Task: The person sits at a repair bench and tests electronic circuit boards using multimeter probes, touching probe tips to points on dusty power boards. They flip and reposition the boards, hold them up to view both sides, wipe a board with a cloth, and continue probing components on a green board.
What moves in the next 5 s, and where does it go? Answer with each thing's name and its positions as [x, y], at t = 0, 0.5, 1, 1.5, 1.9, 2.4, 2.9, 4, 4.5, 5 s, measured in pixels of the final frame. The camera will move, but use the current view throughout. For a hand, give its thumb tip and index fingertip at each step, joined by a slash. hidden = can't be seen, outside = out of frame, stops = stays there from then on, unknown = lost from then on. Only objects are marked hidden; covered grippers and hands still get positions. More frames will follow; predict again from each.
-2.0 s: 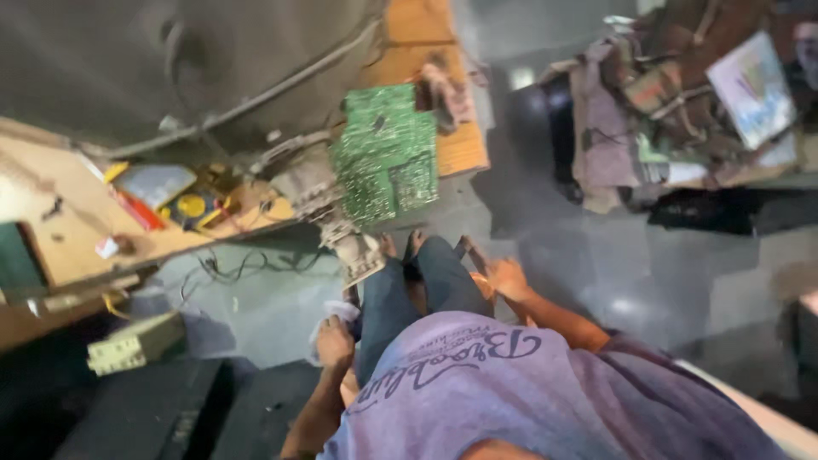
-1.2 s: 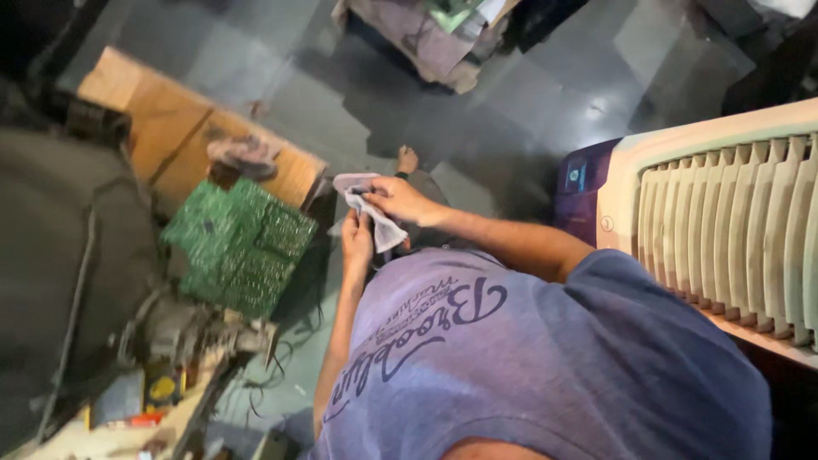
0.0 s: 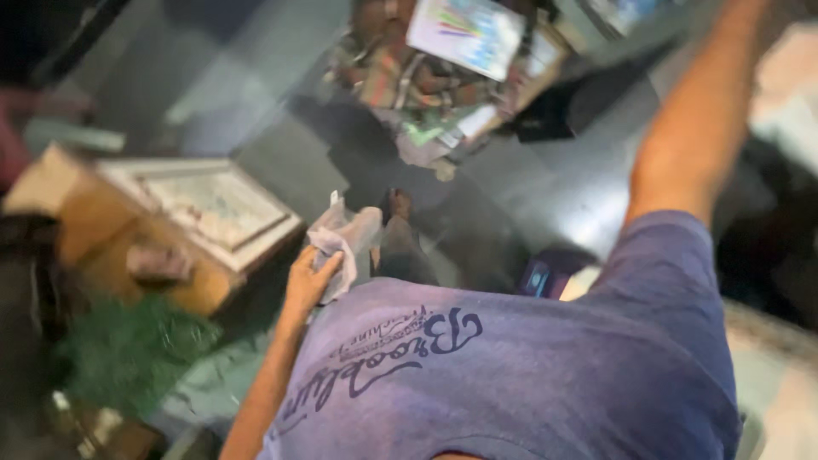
grey cloth: [345, 243] [329, 286] [275, 363] [284, 383] [289, 358] [314, 349] [314, 362] [303, 383] stops
eyeglasses: hidden hidden [360, 295] [288, 364] [285, 348] [310, 359] [312, 378] [310, 401] [301, 390] [280, 451]
left hand: [338, 256]/[336, 248] [303, 309]/[298, 295] [254, 389]/[266, 386] [266, 379]/[274, 368] [279, 349]/[282, 341] [316, 353]/[323, 351] [320, 376]/[325, 370] [301, 412]/[294, 402] [292, 406]/[279, 394] outside
right hand: outside [502, 66]/[515, 67] [359, 288]/[370, 292] [296, 365]/[302, 358] [292, 358]/[292, 348] [311, 367]/[293, 371] [315, 387]/[305, 391] [302, 387]/[301, 386] [298, 376]/[299, 367] [331, 433]/[318, 423]

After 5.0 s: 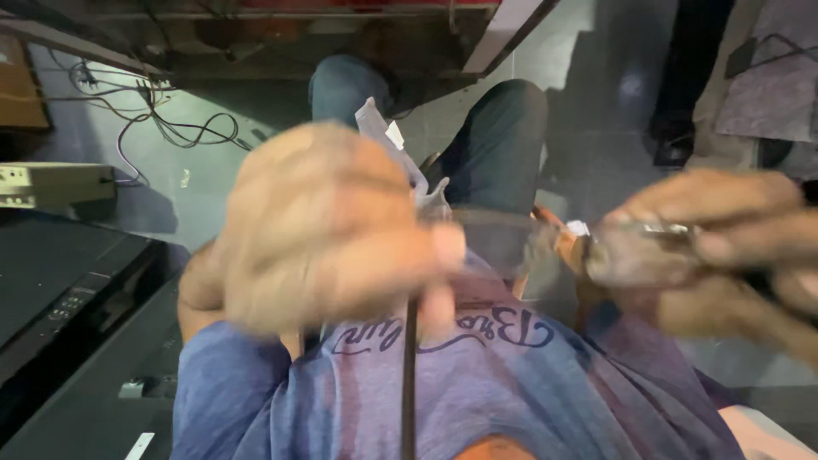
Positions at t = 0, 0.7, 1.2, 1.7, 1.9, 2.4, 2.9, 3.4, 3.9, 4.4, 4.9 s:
grey cloth: [406, 166] [406, 166] [406, 166] [406, 166] [406, 166] [393, 197] [389, 195] [395, 200] [394, 200] [391, 198] [368, 212]
left hand: [464, 299]/[451, 234] [444, 406]/[416, 393] [454, 383]/[441, 375] [487, 288]/[491, 273] [442, 149]/[439, 122] [382, 196]/[360, 183] [384, 183]/[371, 191] [404, 189]/[375, 179] [382, 171]/[372, 181] [374, 180]/[365, 186] [339, 210]/[334, 215]
right hand: [750, 330]/[739, 271] [784, 431]/[795, 387] unknown

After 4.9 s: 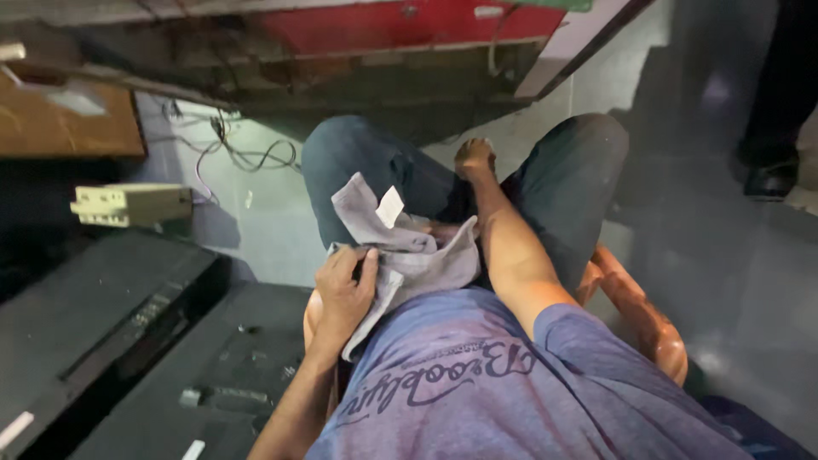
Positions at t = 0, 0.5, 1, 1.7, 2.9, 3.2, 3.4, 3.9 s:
grey cloth: [403, 256] [406, 248] [405, 245] [409, 244] [380, 254] stops
left hand: [374, 253]/[369, 258] [374, 247]/[368, 255] [373, 245]/[368, 253] [372, 244]/[367, 251] [231, 87]/[217, 77] [268, 52]/[251, 46] [295, 54]/[294, 55] [152, 71]/[181, 68]
right hand: [455, 168]/[471, 145] [482, 174]/[476, 132] [490, 181]/[473, 132] [486, 175]/[471, 138] [422, 115]/[430, 99] [386, 108]/[392, 104] [357, 118]/[361, 94] [413, 111]/[413, 104]

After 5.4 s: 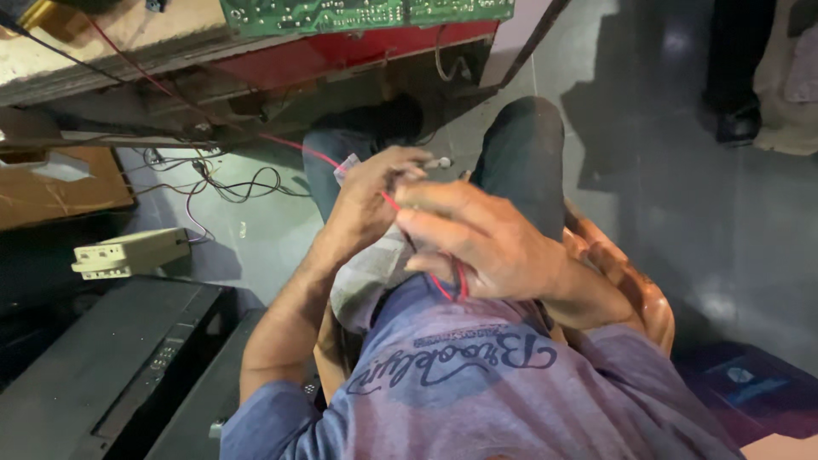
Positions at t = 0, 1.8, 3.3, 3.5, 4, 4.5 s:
red multimeter probe: [415, 172] [364, 68] [391, 42] [395, 42] outside outside
left hand: [420, 184]/[428, 158] [404, 70]/[372, 12] [407, 35]/outside [410, 32]/outside [436, 1]/outside [434, 7]/outside
right hand: [417, 256]/[412, 205] outside outside outside outside outside

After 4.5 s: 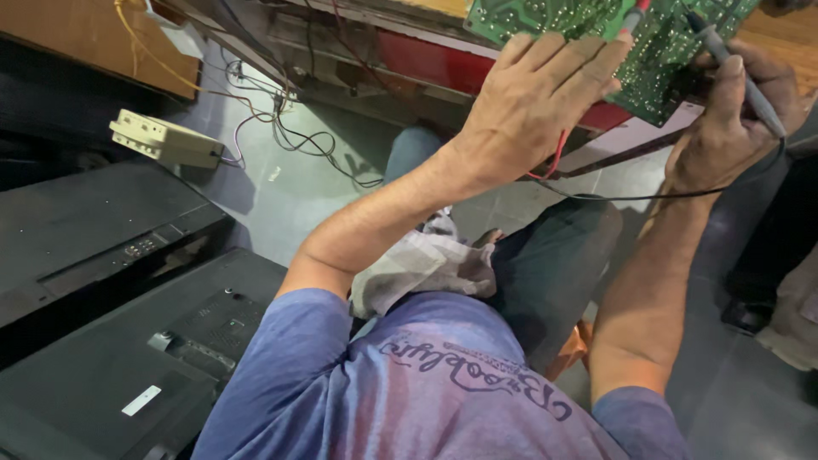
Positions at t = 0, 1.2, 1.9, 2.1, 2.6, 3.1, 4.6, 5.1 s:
red multimeter probe: [624, 36] [578, 95] [621, 40] [612, 52] [575, 92] [574, 78] [615, 14] [536, 139]
black multimeter probe: [739, 79] [740, 123] [741, 76] [750, 88] [736, 122] [727, 123] [737, 70] [750, 117]
left hand: [612, 92]/[631, 31] [589, 94]/[614, 50] [611, 85]/[632, 25] [605, 87]/[630, 27] [584, 89]/[613, 39] [583, 75]/[613, 30] [625, 55]/outside [517, 173]/[531, 144]
right hand: [731, 65]/[734, 55] [704, 88]/[697, 116] [734, 62]/[734, 51] [736, 69]/[735, 57] [698, 80]/[703, 113] [690, 84]/[700, 105] [731, 53]/[729, 43] [727, 73]/[722, 74]

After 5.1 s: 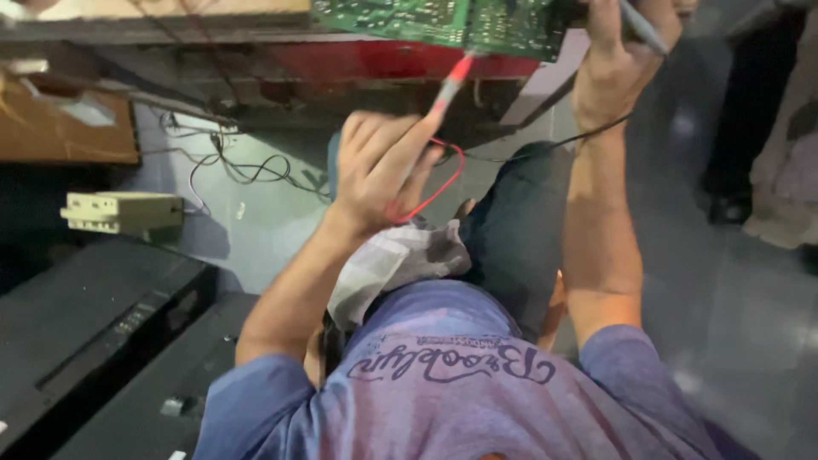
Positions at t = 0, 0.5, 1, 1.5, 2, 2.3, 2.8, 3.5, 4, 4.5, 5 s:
red multimeter probe: [437, 112] [406, 172] [359, 207] [360, 211] [331, 246] [344, 243] [340, 254] [332, 257] [334, 265] stops
black multimeter probe: [642, 26] [431, 203] [347, 220] [357, 227] [326, 265] [337, 261] [341, 271] [332, 264] [338, 273] stops
grey cable: [477, 92] [477, 92] [477, 92] [477, 92] hidden hidden hidden hidden hidden [485, 98] [467, 109]
left hand: [433, 150]/[430, 120] [407, 219]/[400, 166] [340, 295]/[338, 274] [336, 293]/[344, 276] [337, 290]/[347, 273] [340, 292]/[349, 273] [338, 280]/[350, 262] [344, 277]/[358, 260] [331, 293]/[343, 272] [324, 291]/[338, 273] [319, 286]/[339, 273]
right hand: outside [423, 217]/[417, 186] [377, 243]/[351, 226] [392, 249]/[369, 234] [359, 281]/[337, 276] [362, 278]/[339, 274] [357, 286]/[334, 284] [368, 275]/[323, 268] [490, 130]/[509, 111] [473, 114]/[472, 104] [471, 132]/[467, 142]

